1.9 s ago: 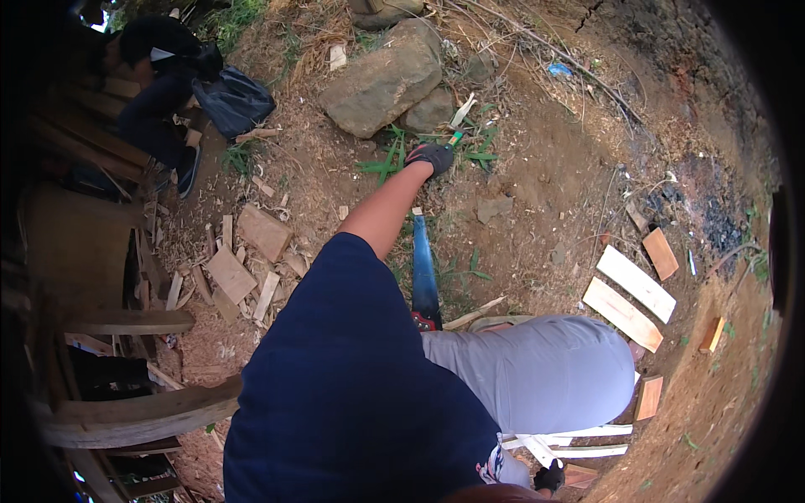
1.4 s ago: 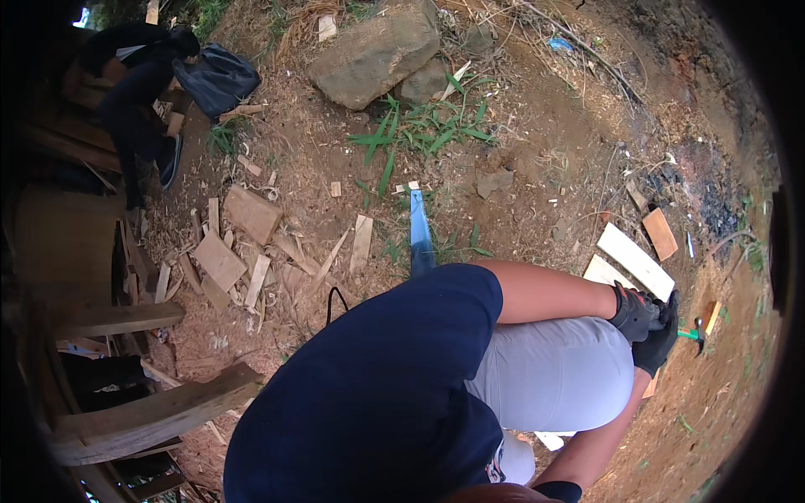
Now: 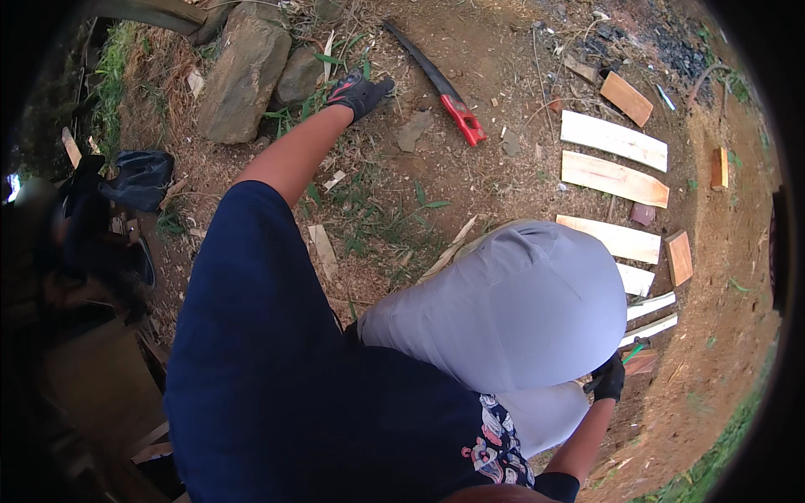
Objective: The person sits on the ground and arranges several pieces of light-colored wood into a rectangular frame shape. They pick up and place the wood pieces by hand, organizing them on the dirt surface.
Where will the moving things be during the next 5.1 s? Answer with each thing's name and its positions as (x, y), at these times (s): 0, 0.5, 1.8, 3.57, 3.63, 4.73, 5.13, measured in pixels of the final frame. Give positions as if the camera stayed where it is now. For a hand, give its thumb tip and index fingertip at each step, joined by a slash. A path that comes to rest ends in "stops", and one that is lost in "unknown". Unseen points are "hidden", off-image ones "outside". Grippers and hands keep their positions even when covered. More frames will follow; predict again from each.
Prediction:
green-handled hammer: (631, 353) hidden (650, 234) (533, 355) (522, 377) (496, 314) (496, 314)
black plastic bag: (141, 179) (141, 179) (141, 179) (133, 140) (138, 123) (516, 226) (529, 210)
left hand: (390, 85)/(363, 82) (304, 183)/(290, 156) (313, 191)/(320, 167) (134, 133)/(131, 130) (141, 118)/(138, 114) (532, 197)/(537, 204) (526, 190)/(529, 199)
right hand: (615, 348)/(613, 360) (626, 354)/(616, 350) (661, 281)/(665, 292) (542, 394)/(546, 400) (540, 392)/(545, 394) (520, 298)/(521, 311) (512, 230)/(516, 223)

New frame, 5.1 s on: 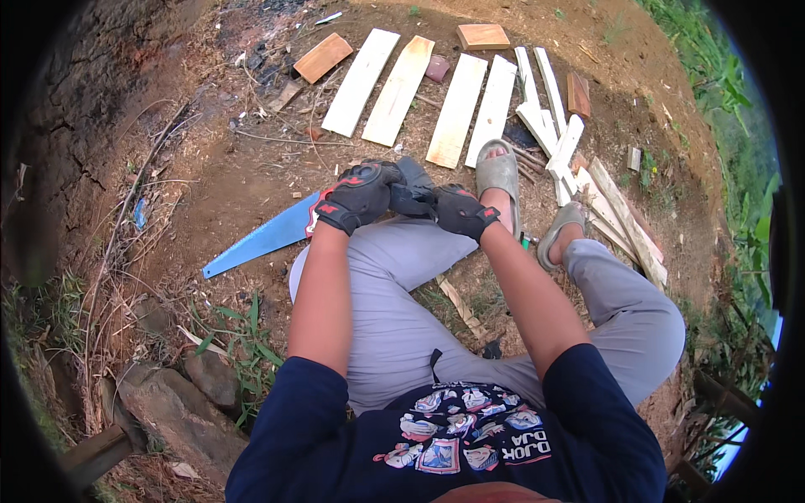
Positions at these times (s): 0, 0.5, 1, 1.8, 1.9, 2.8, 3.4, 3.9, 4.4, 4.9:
black plastic bag: (411, 189) (378, 180) (388, 187) (396, 181) (403, 182) (403, 193) (412, 168) (418, 176) (420, 179) (424, 174)
left hand: (390, 186)/(400, 186) (326, 160)/(338, 149) (343, 162)/(353, 157) (329, 142)/(332, 140) (370, 150)/(357, 142) (383, 126)/(378, 127) (384, 134)/(378, 141) (407, 176)/(400, 167) (406, 142)/(403, 146) (413, 142)/(413, 143)
right hand: (429, 211)/(423, 205) (455, 199)/(469, 184) (431, 160)/(428, 152) (399, 238)/(390, 228) (392, 248)/(381, 234) (412, 195)/(409, 188) (418, 183)/(429, 175) (441, 185)/(446, 177) (432, 192)/(434, 183) (416, 175)/(419, 160)

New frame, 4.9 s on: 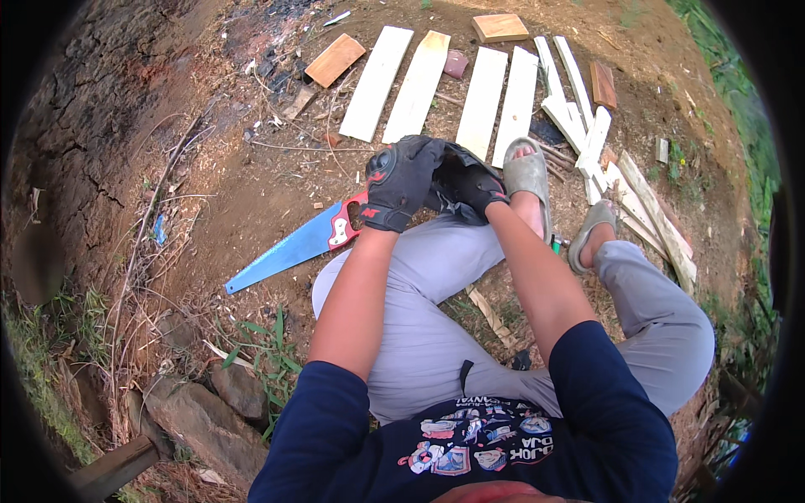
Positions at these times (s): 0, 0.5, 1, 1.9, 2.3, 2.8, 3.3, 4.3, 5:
black plastic bag: (453, 176) (440, 179) (441, 182) (444, 185) (451, 186) (454, 183) (477, 185) (481, 173) (419, 155)
handful of nails: hidden hidden hidden hidden hidden (457, 182) (489, 143) (327, 167) (327, 167)
left hand: (439, 146)/(439, 147) (393, 148)/(387, 154) (415, 142)/(411, 150) (414, 149)/(412, 155) (415, 147)/(412, 154) (410, 143)/(407, 152) (433, 154)/(425, 154) (456, 176)/(452, 170) (343, 117)/(350, 108)
right hand: (444, 176)/(447, 160) (437, 224)/(434, 216) (449, 177)/(452, 156) (456, 183)/(454, 167) (459, 174)/(465, 167) (461, 171)/(457, 167) (489, 129)/(477, 127) (354, 123)/(352, 124) (649, 186)/(642, 173)

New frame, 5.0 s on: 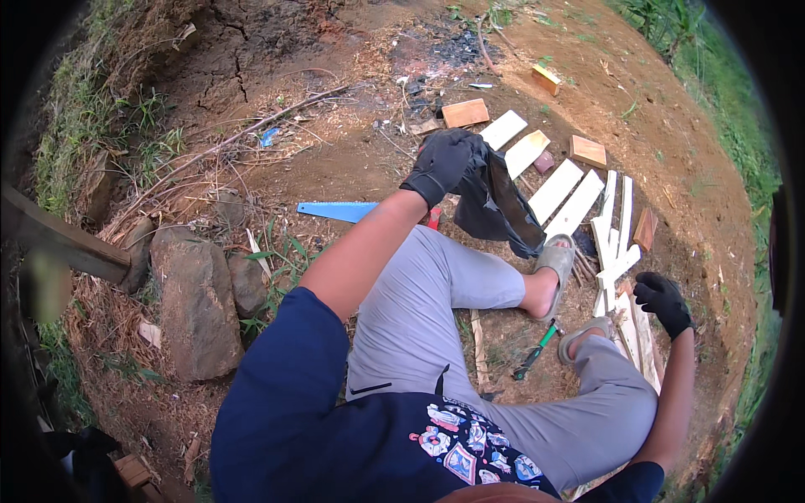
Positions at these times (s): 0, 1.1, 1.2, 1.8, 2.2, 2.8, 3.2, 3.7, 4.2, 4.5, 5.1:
black plastic bag: (496, 201) (141, 331) (141, 331) (141, 331) hidden hidden hidden hidden hidden hidden hidden
pale wide plank with a knot: (574, 207) (574, 207) (574, 207) (574, 207) (574, 207) (576, 219) (579, 238) (577, 241) (577, 241) (580, 242) (572, 230)
pale wide plank with a tan end: (553, 192) (553, 192) (553, 192) (553, 192) (553, 192) (553, 192) (553, 192) (555, 197) (542, 201) (547, 204) (543, 207)
left hand: (475, 142)/(479, 141) (94, 288)/(87, 286) (84, 273)/(77, 268) (526, 180)/(517, 172) (521, 241)/(505, 233) (516, 256)/(498, 245) (514, 260)/(496, 247) (521, 259)/(501, 248) (522, 262)/(504, 252) (507, 251)/(502, 237) (507, 262)/(511, 223)
right hand: (643, 288)/(642, 283) (656, 316)/(650, 305) (651, 308)/(644, 295) (626, 323)/(633, 315) (586, 308)/(597, 303) (542, 252)/(573, 254) (543, 271)/(575, 282) (521, 226)/(541, 236) (515, 246)/(523, 242) (559, 261)/(574, 265) (560, 253)/(561, 248)

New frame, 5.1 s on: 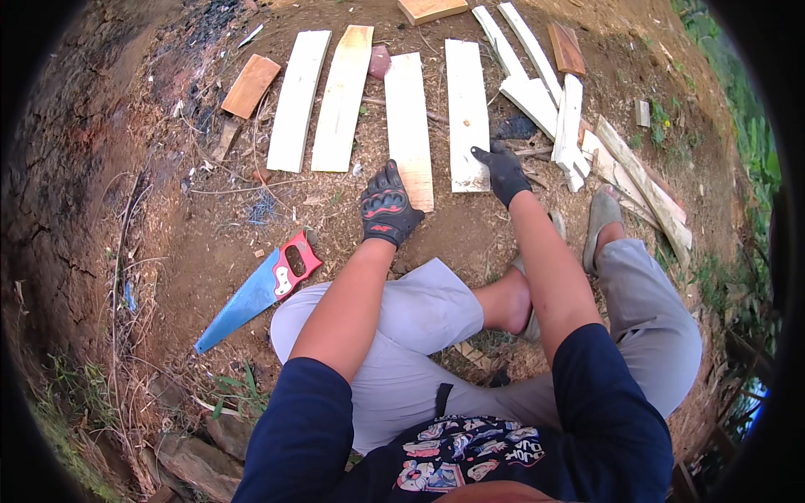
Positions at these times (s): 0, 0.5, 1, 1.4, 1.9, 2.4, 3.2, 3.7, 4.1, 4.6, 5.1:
pale wide plank with a knot: (468, 114) (517, 92) (476, 127) stops
narrow pale wood strip: (569, 119) (569, 119) (569, 119) (569, 119) (569, 119) (569, 119) (568, 133) (492, 137) (432, 186) stops
left hand: (417, 213)/(387, 166) (416, 202)/(383, 163) (405, 196)/(377, 159) (402, 200)/(380, 162) unknown
right hand: (472, 150)/(470, 139) (502, 157)/(515, 144) (485, 164)/(485, 154) (481, 166)/(481, 154) (481, 163)/(479, 151) (479, 164)/(478, 154) (565, 163)/(565, 163) (529, 189)/(539, 164) (490, 204)/(490, 175) (494, 196)/(499, 178) (495, 197)/(500, 180)

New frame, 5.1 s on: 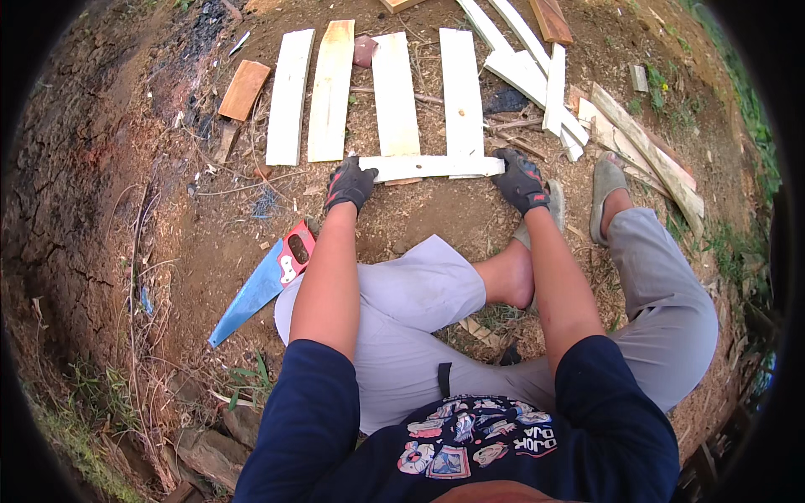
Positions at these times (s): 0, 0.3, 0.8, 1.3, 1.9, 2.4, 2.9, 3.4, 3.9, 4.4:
right hand: (495, 173)/(499, 155) (495, 173)/(497, 156) (495, 170)/(498, 155) (495, 171)/(498, 155) (494, 170)/(498, 155) (492, 171)/(499, 153) (447, 131)/(495, 111) (448, 134)/(490, 111) (450, 134)/(493, 111) (458, 130)/(493, 114)

